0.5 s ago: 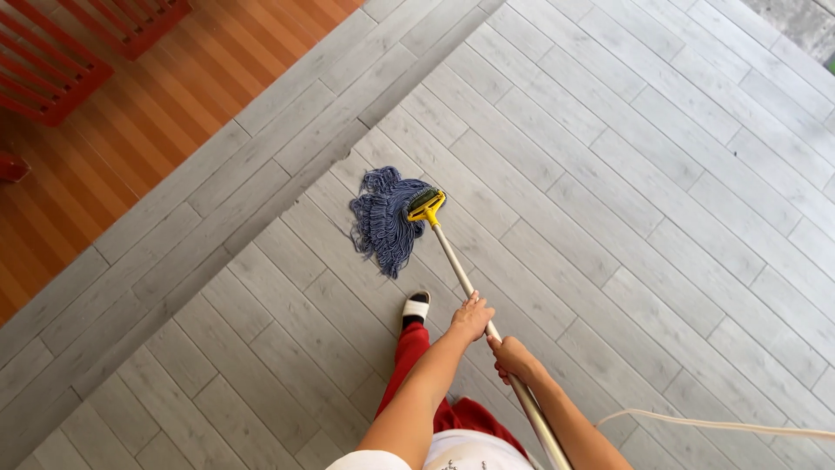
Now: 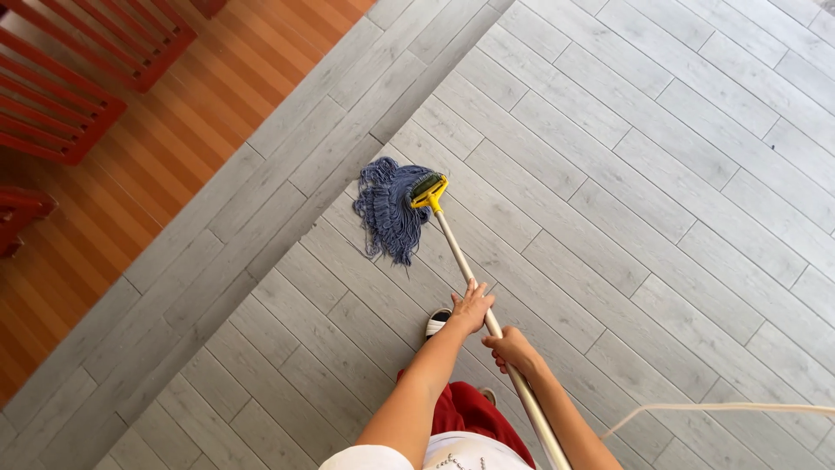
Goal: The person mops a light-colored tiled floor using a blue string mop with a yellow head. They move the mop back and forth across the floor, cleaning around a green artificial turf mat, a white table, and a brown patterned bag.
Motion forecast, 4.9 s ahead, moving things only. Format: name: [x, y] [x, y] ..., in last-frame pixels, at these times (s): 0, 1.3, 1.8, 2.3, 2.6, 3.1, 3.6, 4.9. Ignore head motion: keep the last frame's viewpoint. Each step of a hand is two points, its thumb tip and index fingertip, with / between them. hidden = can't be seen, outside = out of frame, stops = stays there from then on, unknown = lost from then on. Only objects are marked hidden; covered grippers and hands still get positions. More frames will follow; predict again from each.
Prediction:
blue string mop with yellow head: [433, 204] [548, 343] [557, 245] [563, 145] [575, 96] [606, 16] outside [590, 24]
left hand: [481, 311]/[491, 307] [549, 460]/[558, 454] [544, 357]/[554, 363] [549, 264]/[558, 265] [561, 211]/[572, 216] [597, 132]/[604, 138] [600, 45]/[605, 50] [517, 135]/[538, 129]
right hand: [484, 340]/[491, 345] outside [567, 386]/[570, 402] [570, 265]/[568, 282] [586, 208]/[584, 224] [624, 115]/[622, 130] [625, 10]/[621, 23] [539, 108]/[523, 117]

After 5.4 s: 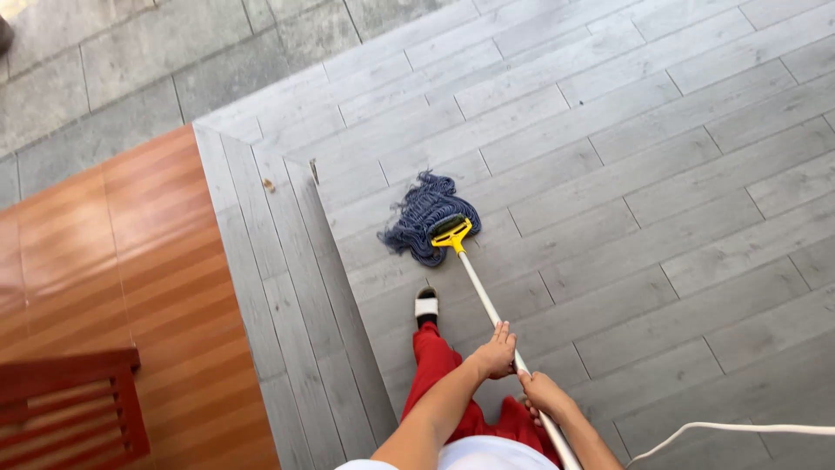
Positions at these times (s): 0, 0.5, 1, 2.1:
blue string mop with yellow head: [457, 244] [419, 147] [449, 195] [594, 373]
left hand: [521, 373]/[515, 335] [464, 252]/[465, 228] [496, 321]/[496, 286] outside
right hand: [522, 371]/[521, 389] [460, 245]/[459, 262] [494, 316]/[494, 336] outside

